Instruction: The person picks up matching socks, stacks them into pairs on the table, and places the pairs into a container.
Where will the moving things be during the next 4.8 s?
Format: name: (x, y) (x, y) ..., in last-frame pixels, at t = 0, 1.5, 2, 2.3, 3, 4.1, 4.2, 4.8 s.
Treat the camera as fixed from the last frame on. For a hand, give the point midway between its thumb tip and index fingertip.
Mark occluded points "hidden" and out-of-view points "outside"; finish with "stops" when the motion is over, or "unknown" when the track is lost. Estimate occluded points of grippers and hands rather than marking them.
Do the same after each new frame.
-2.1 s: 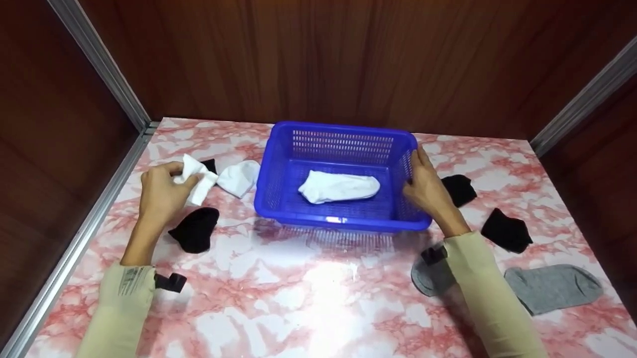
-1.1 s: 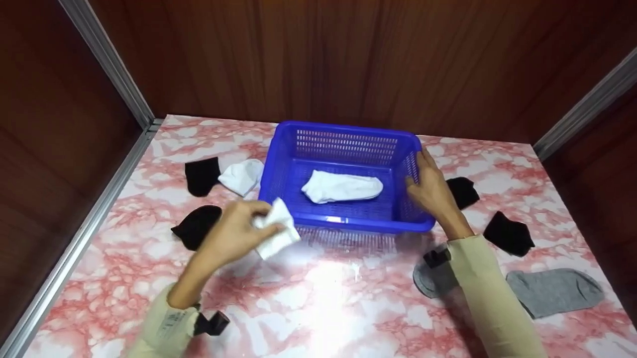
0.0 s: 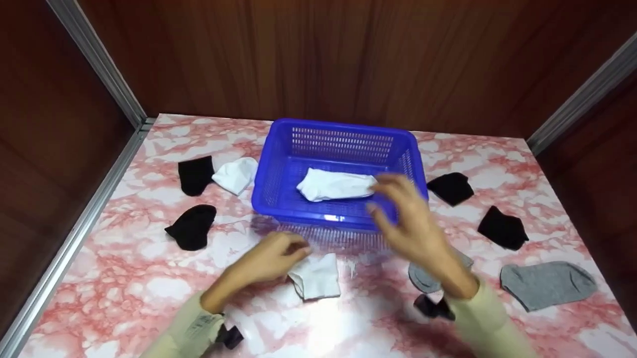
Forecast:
white ankle sock: (316, 276) (324, 286) (329, 287) (330, 286) (333, 278) stops
left hand: (317, 250) (301, 266) (309, 289) (309, 300) (301, 279) (307, 268) stops
right hand: (373, 196) (368, 267) (359, 301) (364, 297) (372, 286) (373, 277) stops

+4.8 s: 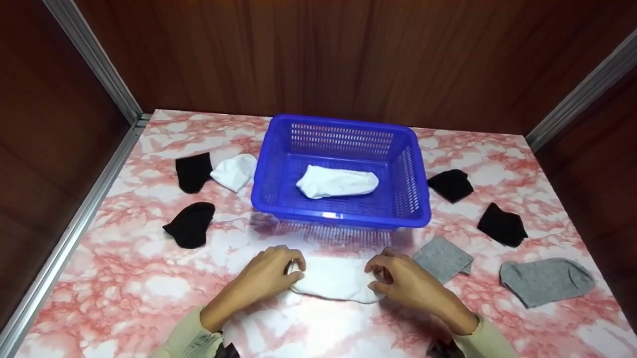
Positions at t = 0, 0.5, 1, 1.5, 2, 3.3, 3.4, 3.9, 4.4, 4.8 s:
left hand: (307, 269) (307, 260) (290, 238) (245, 181) (233, 155) (243, 169) (243, 168) (243, 164) (238, 159) (250, 166)
right hand: (374, 276) (377, 264) (395, 231) (417, 172) (412, 154) stops

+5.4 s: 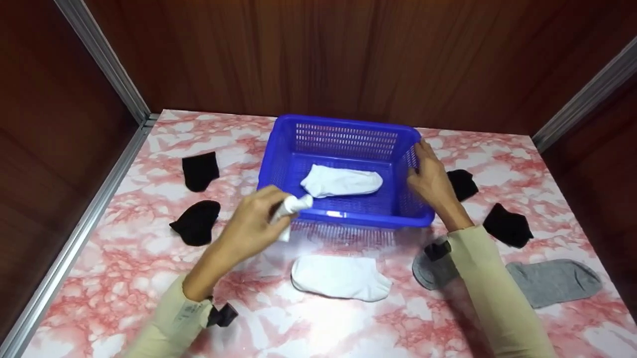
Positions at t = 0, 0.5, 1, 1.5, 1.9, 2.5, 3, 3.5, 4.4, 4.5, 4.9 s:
white ankle sock: (290, 211) (325, 245) (339, 271) (339, 274) (335, 276) (334, 258) (324, 269) (334, 269) (353, 274) (354, 269) (344, 266)
left hand: (299, 207) (333, 242) (348, 264) (315, 269) (302, 266) (303, 246) (298, 249) (338, 255) (348, 265) (342, 264) (328, 252)
right hand: (419, 152) (403, 194) (358, 266) (382, 272) (373, 290) (376, 260) (376, 256) (354, 265) (370, 250) (378, 246) (378, 256)

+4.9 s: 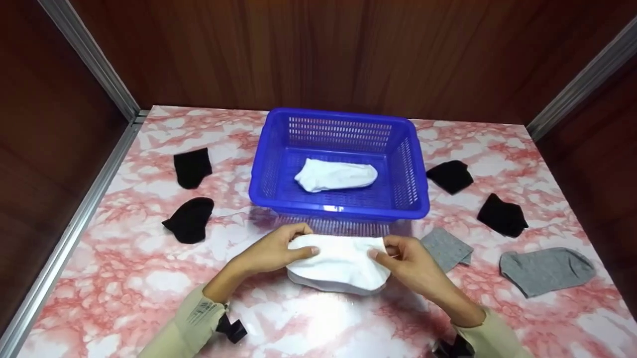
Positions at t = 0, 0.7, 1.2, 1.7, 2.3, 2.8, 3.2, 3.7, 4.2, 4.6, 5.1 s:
white ankle sock: (336, 286) (335, 279) (334, 280) (335, 273) (342, 248) (347, 195) (350, 169) (346, 158) (344, 168) (340, 175) (340, 175)
white ankle sock: (338, 261) (334, 269) (333, 272) (334, 265) (341, 244) (347, 192) (349, 167) (346, 152) (344, 161) (339, 170) (340, 171)
left hand: (323, 247) (307, 254) (310, 256) (301, 252) (304, 233) (312, 180) (323, 149) (324, 134) (316, 151) (312, 162) (312, 164)
right hand: (373, 249) (375, 264) (371, 263) (368, 257) (385, 236) (388, 183) (381, 156) (373, 141) (375, 151) (372, 161) (374, 163)

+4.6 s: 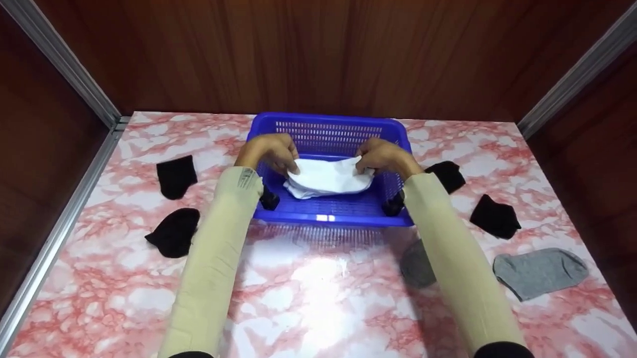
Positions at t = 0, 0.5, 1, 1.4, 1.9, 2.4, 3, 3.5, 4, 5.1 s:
black ankle sock: (173, 233) (173, 233) (173, 233) (173, 233) (173, 233) (173, 233) (180, 232) (184, 233) (237, 253) (327, 294)
left hand: (301, 167) (301, 170) (299, 170) (304, 156) (280, 129) (228, 167) (197, 217) (196, 223) (256, 244) (333, 290)
right hand: (362, 165) (365, 167) (365, 167) (366, 152) (394, 134) (398, 145) (404, 149) stops

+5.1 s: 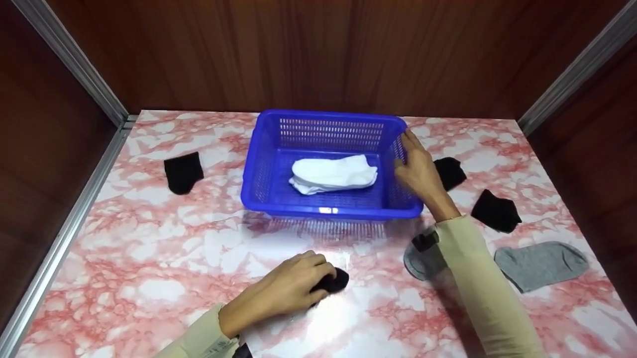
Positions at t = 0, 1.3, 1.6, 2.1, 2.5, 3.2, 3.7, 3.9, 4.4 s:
black ankle sock: (331, 282) (297, 277) (298, 279) (318, 288) (318, 288) (326, 280) (328, 270) stops
left hand: (336, 281) (288, 276) (288, 268) (279, 265) (300, 300) (304, 290) (303, 277) (302, 272) (304, 248)
right hand: (405, 142) (327, 280) (329, 280) (367, 281) (356, 296) (360, 279) (370, 269) (373, 278) (371, 260)

